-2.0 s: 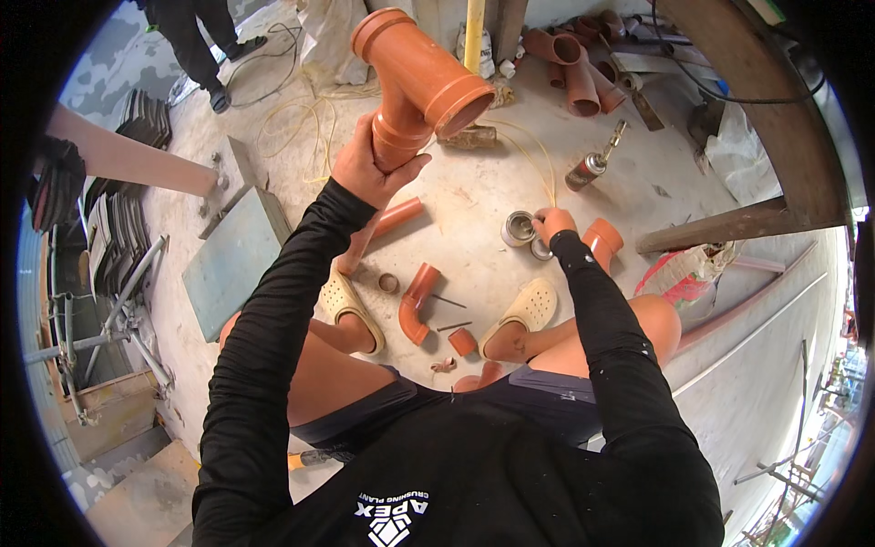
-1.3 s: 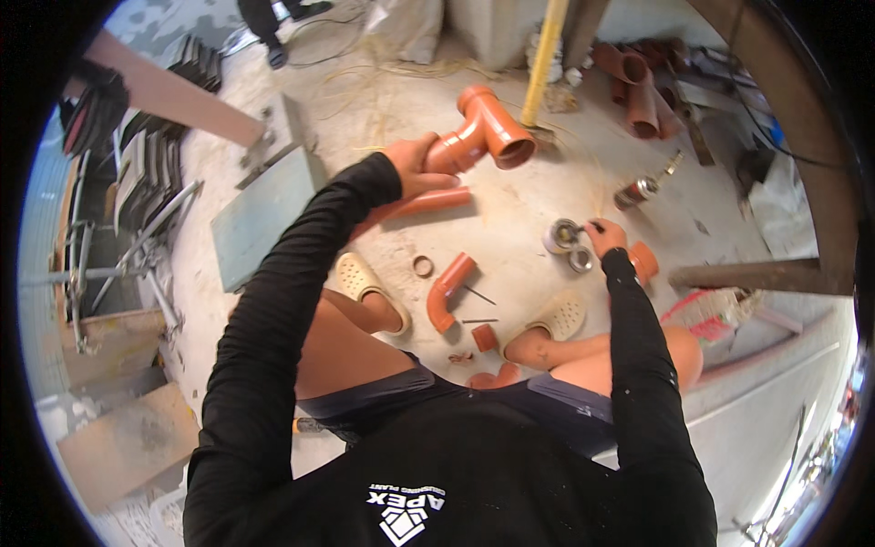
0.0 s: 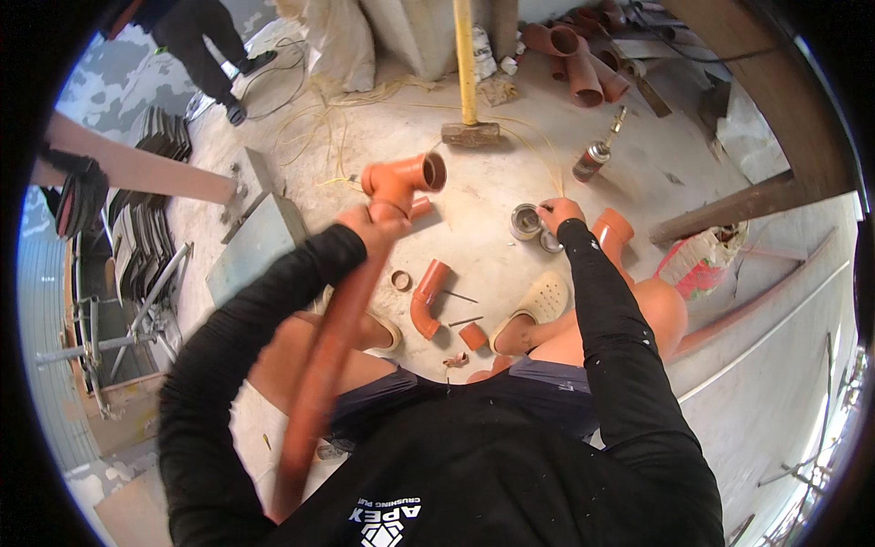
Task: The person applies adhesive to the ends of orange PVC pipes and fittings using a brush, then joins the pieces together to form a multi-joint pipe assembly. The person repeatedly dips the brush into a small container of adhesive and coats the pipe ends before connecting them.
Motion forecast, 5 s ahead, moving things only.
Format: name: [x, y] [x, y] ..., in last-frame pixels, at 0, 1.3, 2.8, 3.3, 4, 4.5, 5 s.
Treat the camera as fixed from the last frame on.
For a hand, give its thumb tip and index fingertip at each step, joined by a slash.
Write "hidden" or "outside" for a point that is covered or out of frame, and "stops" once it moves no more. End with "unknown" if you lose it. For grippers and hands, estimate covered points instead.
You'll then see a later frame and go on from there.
long orange pipe with tee fitting: [349, 304] [410, 322] [427, 317] [436, 311] [435, 310] [438, 297] [431, 292]
paintbrush with dark handle: [539, 211] [541, 208] [559, 213] [557, 198] [541, 195] [540, 156] [537, 175]
left hand: [405, 222]/[375, 226] [451, 249]/[425, 254] [475, 250]/[444, 255] [487, 242]/[453, 245] [486, 232]/[450, 236] [488, 213]/[461, 220] [484, 206]/[447, 211]
right hand: [538, 208]/[543, 206] [548, 200]/[552, 202] [581, 205]/[581, 211] [596, 192]/[591, 194] [571, 186]/[567, 185] [571, 172]/[572, 157] [571, 180]/[571, 169]

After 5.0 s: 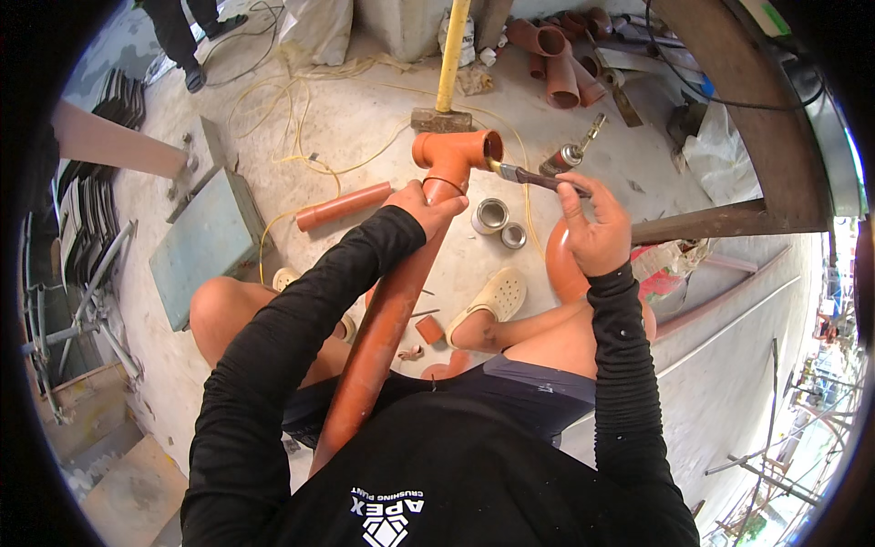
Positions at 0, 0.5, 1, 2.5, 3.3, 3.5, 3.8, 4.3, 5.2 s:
long orange pipe with tee fitting: [399, 287] [401, 288] [405, 286] [366, 229] [364, 237] [376, 235] [398, 282] [393, 292] [381, 252]
paintbrush with dark handle: [533, 178] [573, 150] [546, 143] [577, 131] [583, 127] [568, 136] [549, 154] [551, 158] [607, 131]
left hand: [466, 201]/[419, 201] [471, 196]/[437, 201] [475, 195]/[443, 194] [410, 166]/[377, 164] [413, 182]/[387, 169] [407, 222]/[415, 192] [405, 324]/[446, 268] [411, 318]/[456, 271] [425, 271]/[385, 203]
right hand: [569, 188]/[568, 176] [625, 173]/[613, 165] [584, 159]/[583, 152] [616, 200]/[629, 175] [639, 163]/[625, 155] [612, 149]/[600, 149] [579, 158]/[569, 159] [586, 162]/[579, 162] [716, 133]/[673, 127]

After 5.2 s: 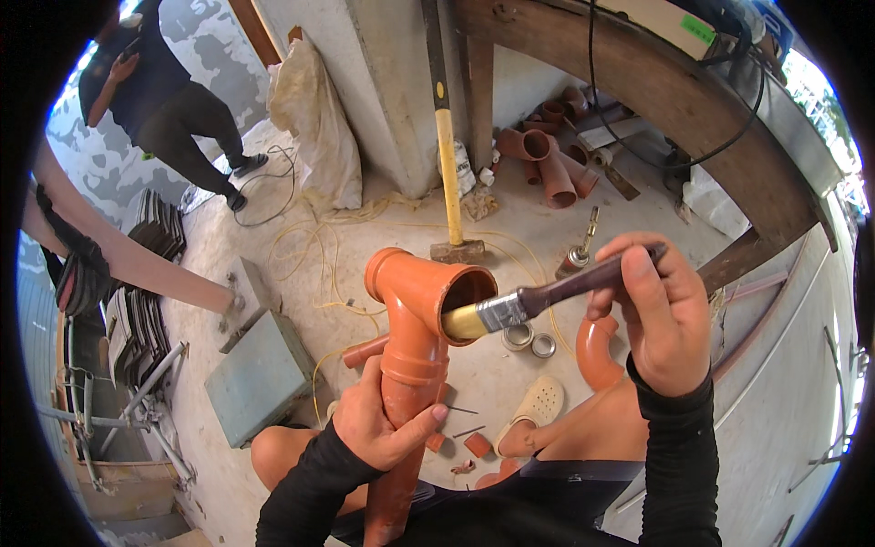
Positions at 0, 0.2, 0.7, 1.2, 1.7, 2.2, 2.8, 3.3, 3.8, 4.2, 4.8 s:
long orange pipe with tee fitting: [407, 403] [406, 404] [404, 398] [410, 416] [414, 422] [413, 416] [424, 413] [424, 402] [412, 392] [404, 387] [402, 393]
paintbrush with dark handle: [544, 297] [542, 296] [559, 281] [532, 319] [541, 326] [553, 329] [548, 298] [522, 293] [524, 282] [529, 304] [567, 269]
left hand: [441, 415]/[407, 365] [440, 415]/[404, 365] [436, 394]/[405, 352] [440, 355]/[404, 347] [446, 355]/[410, 343] [443, 353]/[407, 350] [460, 357]/[424, 348] [453, 358]/[422, 342] [445, 365]/[408, 349] [435, 370]/[397, 349] [431, 372]/[401, 348]
right hand: [639, 257]/[606, 263] [636, 243]/[604, 251] [650, 269]/[633, 256] [540, 308]/[543, 307] [561, 316]/[560, 323] [576, 318]/[572, 329] [600, 296]/[589, 299] [576, 293]/[562, 286] [579, 309]/[578, 289] [591, 300]/[577, 289] [652, 276]/[623, 269]

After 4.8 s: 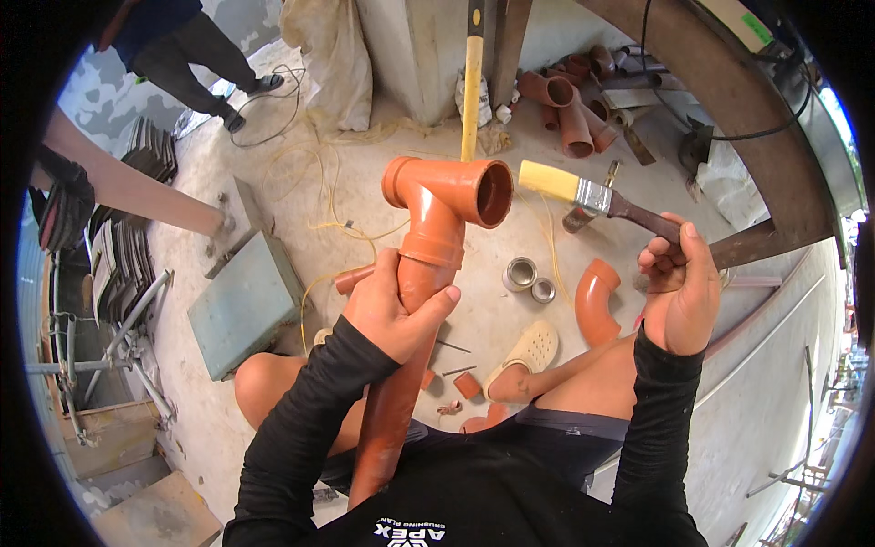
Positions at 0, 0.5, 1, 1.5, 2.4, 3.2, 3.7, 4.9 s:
long orange pipe with tee fitting: [413, 317] [420, 319] [410, 318] [408, 320] [257, 339] [341, 322] [352, 289] [333, 299]
paintbrush with dark handle: [608, 202] [632, 192] [587, 199] [610, 180] [624, 191] [627, 188] [599, 189] [594, 200]
left hand: [450, 294]/[415, 266] [455, 291]/[429, 262] [450, 297]/[414, 265] [447, 297]/[406, 268] [294, 345]/[261, 270] [366, 327]/[361, 292] [371, 296]/[364, 269] [393, 335]/[386, 323]
right hand: [694, 227]/[664, 215] [709, 208]/[686, 194] [658, 239]/[649, 212] [696, 206]/[666, 194] [681, 228]/[662, 215] [671, 227]/[658, 219] [653, 216]/[636, 207] [644, 220]/[629, 214]

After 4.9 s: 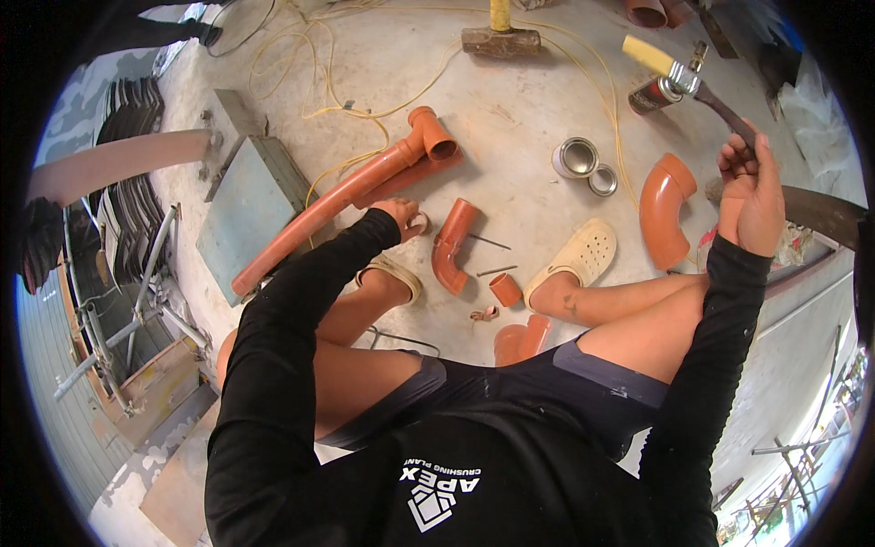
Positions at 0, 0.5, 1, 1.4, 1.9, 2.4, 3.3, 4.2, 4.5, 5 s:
paintbrush with dark handle: [694, 88] [615, 152] [591, 157] [593, 156] [614, 154] [629, 134] [641, 134] [655, 125] [669, 119] [657, 127]
orange elbow with short pipe: [450, 243] [452, 244] [449, 238] [450, 177] [479, 169] [509, 158] [526, 142] [532, 147] stops
left hand: [417, 230]/[408, 215] [472, 240]/[435, 217] [458, 253]/[433, 238] [459, 204]/[424, 184] [483, 190]/[440, 166] [501, 180]/[465, 145] [523, 166]/[478, 130] [523, 171]/[487, 128] [527, 166]/[486, 122] [530, 159]/[491, 136]
right hand: [762, 143]/[739, 123] [644, 144]/[641, 146] [598, 149]/[599, 146] [603, 151]/[603, 149] [644, 148]/[637, 155] [679, 137]/[662, 141] [691, 133]/[671, 135] [714, 139]/[694, 130] [722, 134]/[703, 128] [708, 130]/[691, 131]

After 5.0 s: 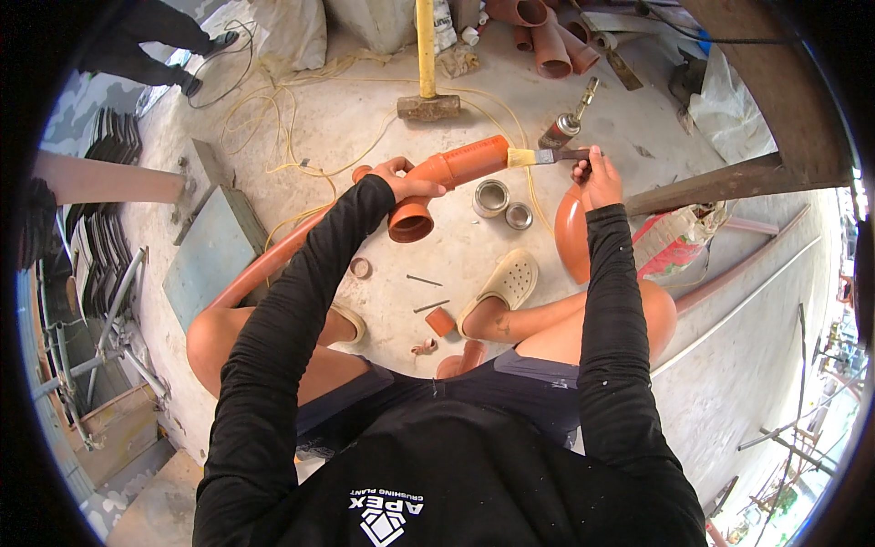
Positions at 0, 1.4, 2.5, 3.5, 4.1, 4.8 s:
paintbrush with dark handle: [552, 156] [575, 140] [562, 144] [565, 145] [557, 147] [529, 167]
orange elbow with short pipe: [437, 174] [443, 151] [445, 157] [444, 177] [449, 185] [439, 172]
left hand: [440, 191]/[414, 181] [438, 179]/[414, 142] [423, 178]/[415, 139] [446, 192]/[422, 186] [440, 175]/[446, 201] [440, 186]/[422, 184]
right hand: [596, 147]/[583, 152] [622, 144]/[603, 144] [614, 140]/[597, 142] [616, 140]/[598, 145] [608, 139]/[587, 142] [554, 151]/[552, 159]

